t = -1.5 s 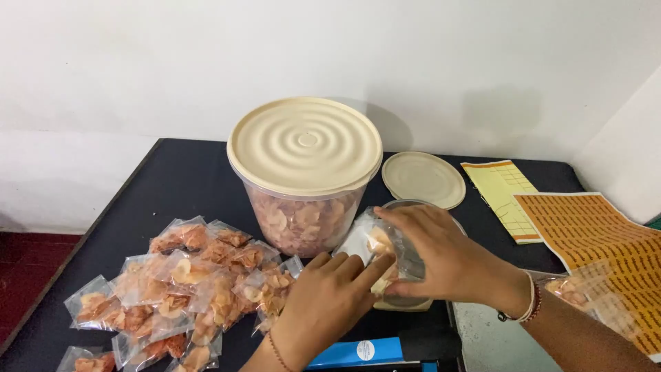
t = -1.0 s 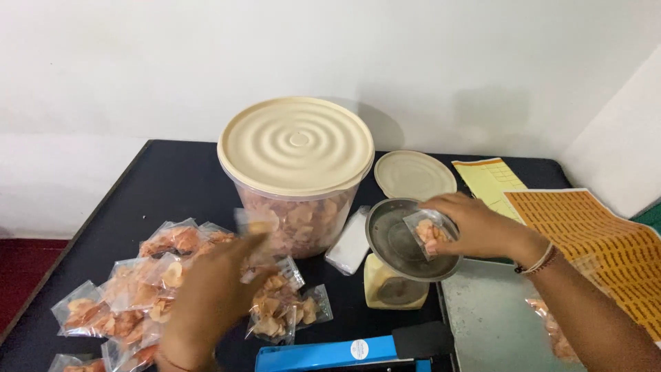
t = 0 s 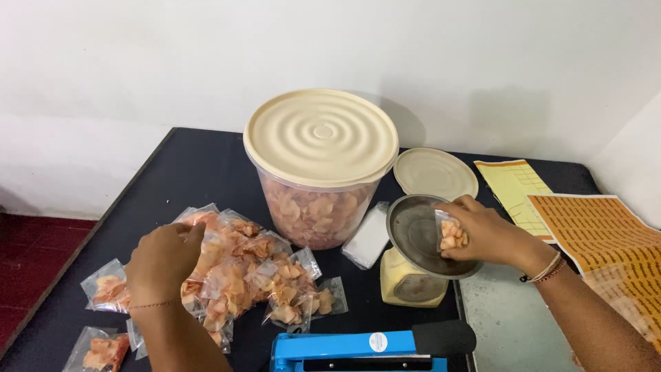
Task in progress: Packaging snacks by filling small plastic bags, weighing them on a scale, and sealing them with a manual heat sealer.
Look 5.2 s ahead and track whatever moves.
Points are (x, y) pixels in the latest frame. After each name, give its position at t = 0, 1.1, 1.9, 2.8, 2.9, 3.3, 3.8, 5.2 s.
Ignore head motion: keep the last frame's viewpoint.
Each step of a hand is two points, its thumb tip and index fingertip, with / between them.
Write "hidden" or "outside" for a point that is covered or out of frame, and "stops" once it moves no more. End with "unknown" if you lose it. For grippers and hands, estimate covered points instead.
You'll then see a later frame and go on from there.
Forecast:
small clear bag of orange chips: (450, 232) (258, 250) stops
blue manual heat sealer: (374, 350) (374, 350) (374, 350) (368, 339) (378, 332) (394, 314) (401, 304) (393, 310)
small clear bag of chips: hidden hidden (575, 351) (541, 361) outside outside outside (410, 370)
left hand: (200, 225)/(195, 234) (177, 330)/(187, 315) unknown
right hand: (445, 255)/(434, 208) (381, 262)/(373, 261) (605, 339)/(647, 329) (577, 357)/(578, 351) outside/(529, 370) outside outside (431, 370)/(429, 356)

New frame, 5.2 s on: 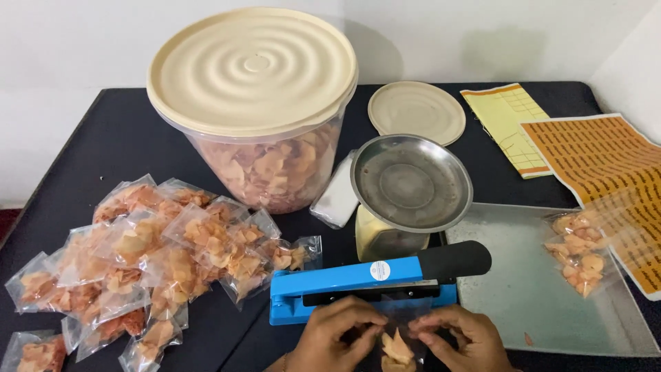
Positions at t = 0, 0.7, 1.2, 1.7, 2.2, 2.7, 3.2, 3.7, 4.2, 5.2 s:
small clear bag of chips: (398, 343) (399, 318) (399, 316) (395, 337) (387, 341) (396, 321) (390, 311) stops
left hand: (381, 327)/(387, 320) (378, 326)/(381, 324) (382, 331)/(385, 325) (376, 325)/(377, 326) (365, 315)/(365, 313) (394, 355)/(401, 348) (400, 366)/(411, 358) (398, 368)/(414, 353) outside/(414, 356) outside/(411, 355)
right hand: (422, 336)/(421, 322) (422, 331)/(419, 310) (427, 331)/(424, 322) (424, 332)/(430, 325) (410, 343)/(407, 321) (418, 323)/(412, 303) (416, 326)/(403, 296) (414, 337)/(398, 310) (419, 333)/(403, 295) (398, 332)/(393, 276)

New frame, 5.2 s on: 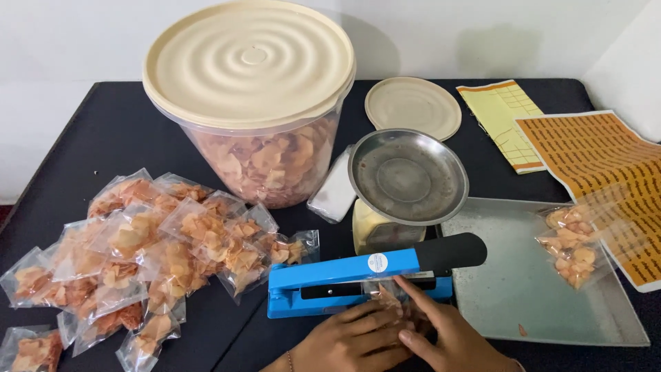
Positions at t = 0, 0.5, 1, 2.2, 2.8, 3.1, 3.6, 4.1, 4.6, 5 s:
left hand: (402, 367)/(414, 348) (401, 367)/(415, 346) (408, 362)/(415, 348) (401, 358)/(413, 342) (401, 355)/(412, 344) (402, 357)/(413, 343) (401, 352)/(415, 337) stops
right hand: (400, 326)/(394, 272) (400, 319)/(393, 274) (496, 308)/(495, 275) (438, 301)/(453, 254) (427, 315)/(450, 260) stops

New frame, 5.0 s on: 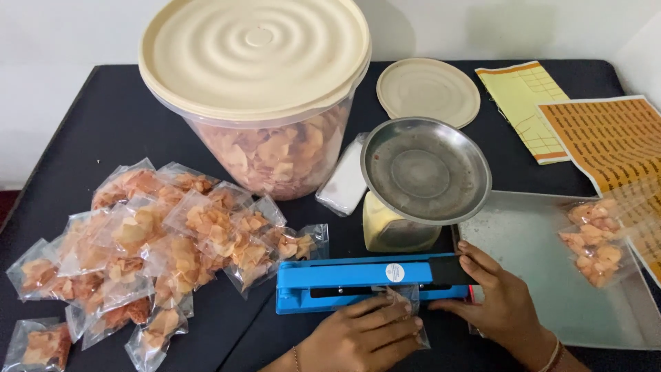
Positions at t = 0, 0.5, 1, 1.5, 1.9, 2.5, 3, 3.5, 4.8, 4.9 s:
right hand: (436, 308)/(463, 256) (434, 306)/(461, 257) (434, 305)/(461, 255) (437, 305)/(465, 273) (430, 304)/(439, 294) (419, 316)/(417, 300) (419, 313)/(413, 290) (414, 318)/(412, 288) (414, 320)/(411, 288) (412, 324)/(410, 291)

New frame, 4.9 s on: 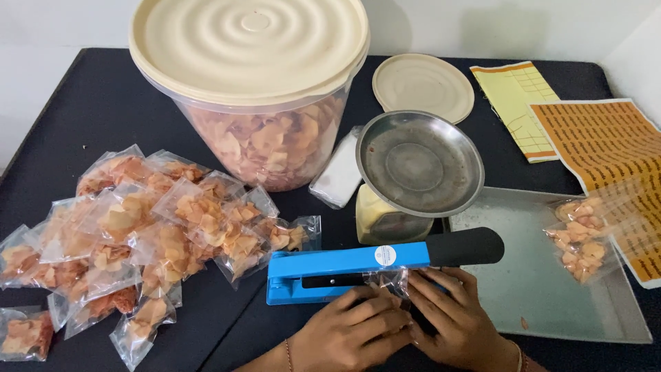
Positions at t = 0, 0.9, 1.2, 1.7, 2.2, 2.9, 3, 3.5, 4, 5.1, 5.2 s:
small clear bag of chips: (391, 291) (391, 304) (397, 312) (417, 318) (419, 321) (424, 324) (427, 324) (432, 317) (427, 317) (398, 349) (400, 350)
left hand: (404, 340)/(415, 334) (398, 350)/(391, 334) (391, 334)/(386, 306) (387, 320)/(381, 314) (394, 332)/(384, 315) (384, 308)/(385, 308) (387, 309)/(387, 301) (391, 312)/(391, 309) (391, 312)/(392, 310) (396, 319)/(398, 320) (398, 321)/(399, 322)
right hand: (405, 319)/(403, 286) (417, 342)/(402, 319) (429, 330)/(411, 314) (433, 323)/(425, 298) (435, 322)/(428, 299) (448, 323)/(448, 291) (450, 322)/(450, 290) (451, 323)/(456, 284) (439, 314)/(444, 292) (426, 325)/(417, 316) (427, 324)/(421, 323)

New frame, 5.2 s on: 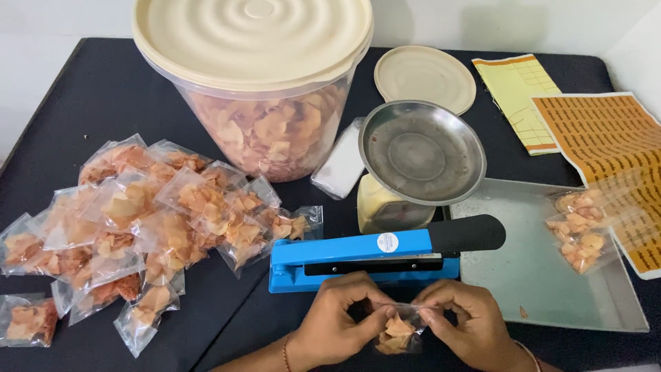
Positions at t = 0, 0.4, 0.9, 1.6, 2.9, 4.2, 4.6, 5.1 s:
small clear bag of chips: (397, 331) (400, 328) (402, 348) (431, 306) (435, 310) stops
small clear bag of chips: hidden hidden hidden (590, 246) (590, 234) (393, 327) stops
left hand: (395, 305)/(396, 307) (395, 313)/(398, 314) (387, 320)/(385, 327) (399, 331)/(407, 308) (403, 332)/(408, 323) (378, 297)/(381, 293) stops
right hand: (424, 310)/(418, 309) (428, 316)/(424, 318) (472, 299)/(467, 299) (440, 302)/(443, 302) (626, 237)/(621, 232) (449, 290)/(445, 312) (424, 326)/(419, 322) (438, 296)/(422, 292)

